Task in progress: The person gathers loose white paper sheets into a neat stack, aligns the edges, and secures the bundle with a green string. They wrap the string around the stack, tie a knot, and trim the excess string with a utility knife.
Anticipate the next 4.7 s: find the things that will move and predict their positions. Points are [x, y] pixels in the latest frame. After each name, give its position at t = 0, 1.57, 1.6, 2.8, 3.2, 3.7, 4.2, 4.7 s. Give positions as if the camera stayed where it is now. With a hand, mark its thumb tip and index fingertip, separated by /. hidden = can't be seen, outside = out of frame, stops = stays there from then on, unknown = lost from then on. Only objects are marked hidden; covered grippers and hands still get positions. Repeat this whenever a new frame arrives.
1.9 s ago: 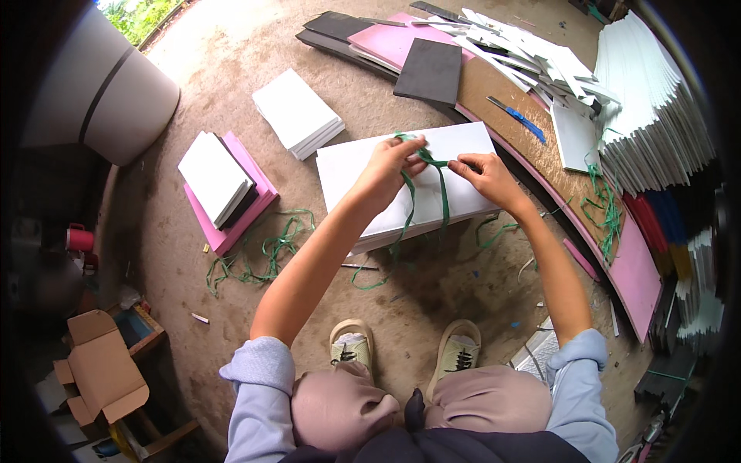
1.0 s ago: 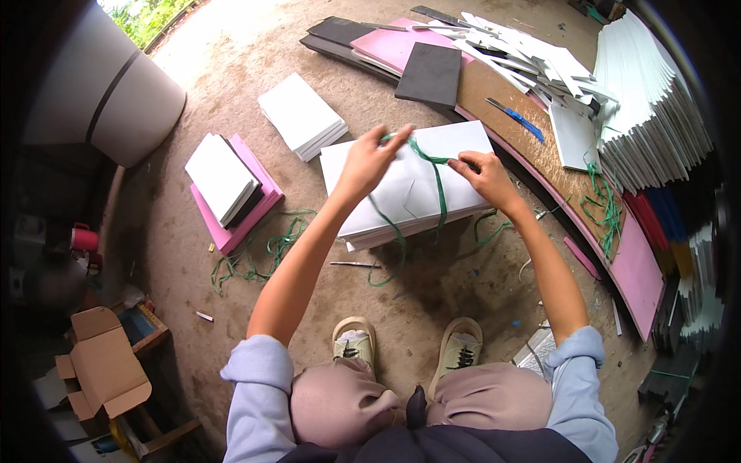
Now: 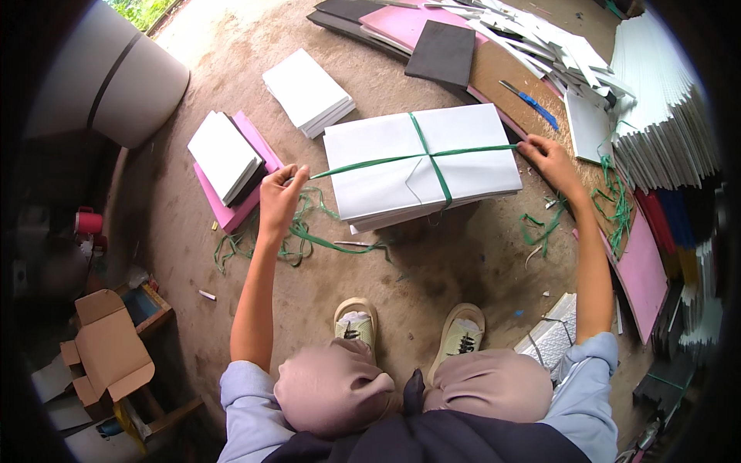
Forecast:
large stack of white sheets: [421, 168] [416, 169] [415, 168] [406, 174] [412, 180] [411, 181] [411, 175] [411, 175]
green string: [428, 154] [422, 146] [418, 142] [396, 159] [396, 180] [402, 177] [401, 175] [399, 172]
left hand: [304, 169]/[295, 189] [346, 203]/[355, 203] [342, 203]/[352, 204] [330, 180]/[319, 191] [336, 157]/[327, 161] [323, 138]/[309, 149] [390, 159]/[380, 164] [391, 169]/[374, 175]
right hand: [521, 143]/[526, 146] [488, 184]/[480, 179] [485, 186]/[478, 181] [487, 183]/[497, 182] [497, 159]/[498, 172] [531, 155]/[541, 169] [451, 166]/[459, 174] [439, 163]/[445, 170]

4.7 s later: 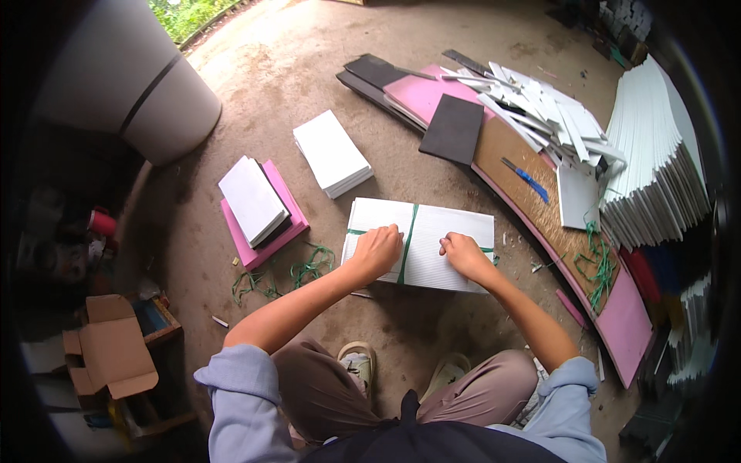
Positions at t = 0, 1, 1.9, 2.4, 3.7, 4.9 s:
green string: [410, 241] [425, 237] [420, 237] [419, 236] [424, 239] [429, 233]
left hand: [404, 238]/[390, 241] [414, 244]/[410, 243] [416, 244]/[407, 243] [418, 241]/[403, 238] [405, 219]/[409, 231] [427, 241]/[424, 224]
right hand: [443, 236]/[448, 241] [443, 229]/[444, 225] [425, 233]/[446, 231] [423, 227]/[438, 227] [448, 217]/[452, 219] [438, 234]/[442, 234]

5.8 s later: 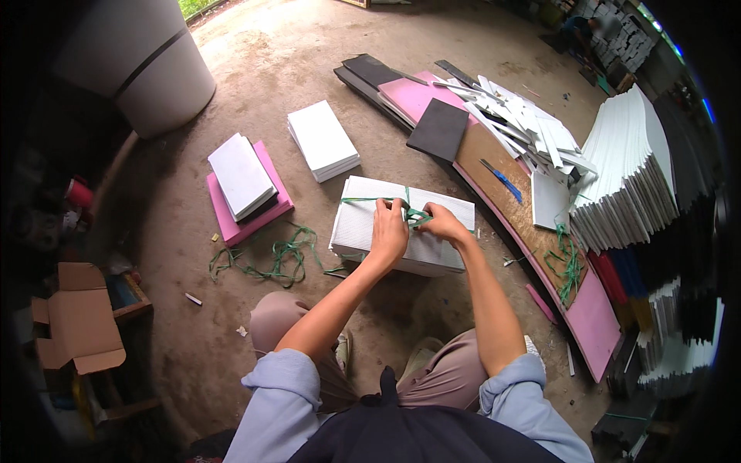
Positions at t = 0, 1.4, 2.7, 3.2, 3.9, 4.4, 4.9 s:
left hand: [403, 221]/[399, 205] [404, 202]/[405, 204] [406, 211]/[392, 214] [402, 209]/[402, 202] [398, 206]/[401, 199] [405, 207]/[404, 200] [406, 205]/[399, 195]
right hand: [418, 228]/[422, 220] [416, 204]/[413, 214] [419, 206]/[414, 210] [424, 202]/[420, 204] [409, 209]/[415, 203] [417, 208]/[424, 206] [422, 189]/[414, 213]

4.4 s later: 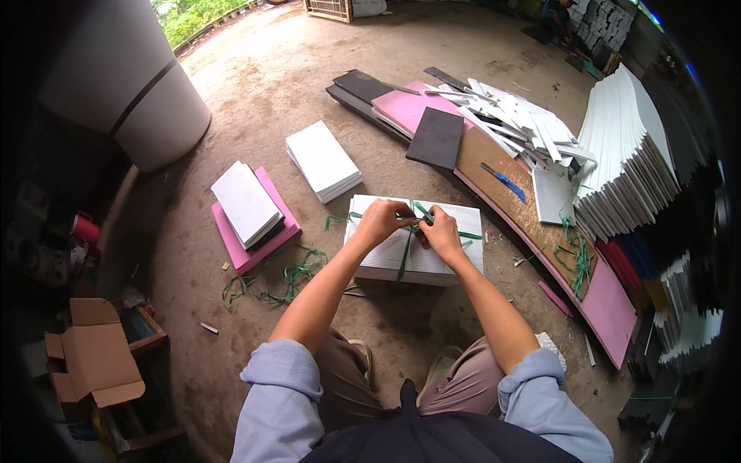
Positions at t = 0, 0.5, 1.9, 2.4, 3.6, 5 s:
left hand: [412, 221]/[410, 214] [412, 218]/[404, 210] [412, 204]/[398, 211] [385, 193]/[387, 194] [415, 198]/[416, 198] [403, 224]/[407, 235]
right hand: [423, 220]/[430, 218] [426, 201]/[420, 225] [433, 190]/[434, 206] [450, 246]/[445, 267] [439, 246]/[429, 260] [418, 229]/[418, 223]

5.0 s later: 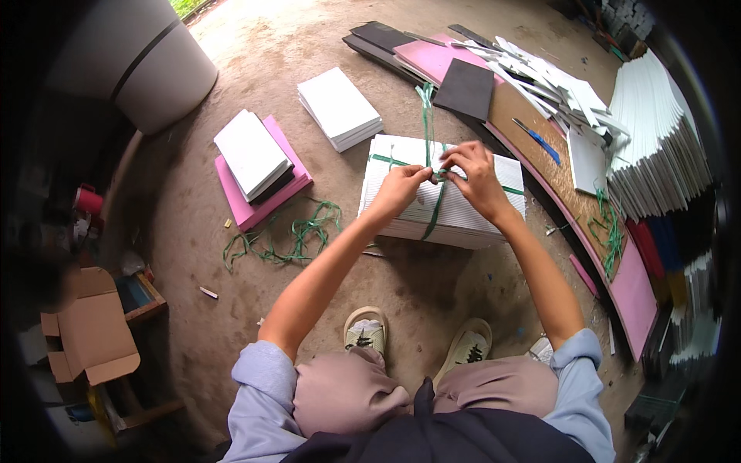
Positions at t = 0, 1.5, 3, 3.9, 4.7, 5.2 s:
green string: [439, 176] [439, 173] [443, 183] [439, 181] [442, 175] [487, 139]
left hand: [430, 169]/[434, 183] [434, 161]/[433, 162] [447, 212]/[434, 218] [435, 175]/[411, 182] [438, 172]/[428, 179] [480, 137]/[469, 145]
right hand: [448, 176]/[448, 169] [442, 168]/[448, 179] [447, 142]/[449, 145] [442, 215]/[445, 217] [455, 177]/[459, 170] [492, 146]/[493, 141]

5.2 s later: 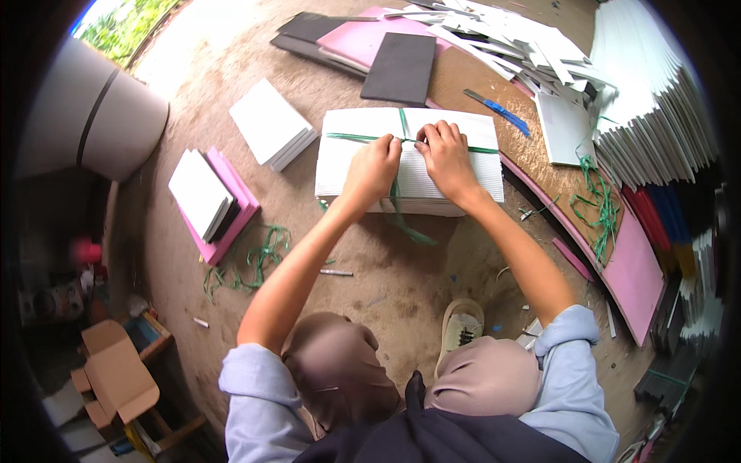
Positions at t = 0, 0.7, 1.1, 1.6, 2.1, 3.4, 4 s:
green string: [408, 141] [407, 144] [404, 146] [399, 145] [391, 151] [396, 147] [396, 147]
blue utility knife: [501, 112] [493, 121] [461, 73] [430, 154] [419, 176] [444, 155] [557, 165]
short length of green string: hidden hidden hidden hidden hidden [387, 194] [535, 139]
left hand: [397, 142]/[391, 150] [409, 149]/[401, 158] [407, 141]/[397, 150] [391, 148]/[384, 151] [388, 156]/[381, 159] [360, 127]/[366, 146] [534, 108]/[535, 107]
right hand: [418, 146]/[421, 138] [486, 115]/[488, 103] [458, 83]/[467, 73] [416, 154]/[431, 149] [417, 185]/[430, 177] [449, 174]/[452, 159] [555, 175]/[560, 171]

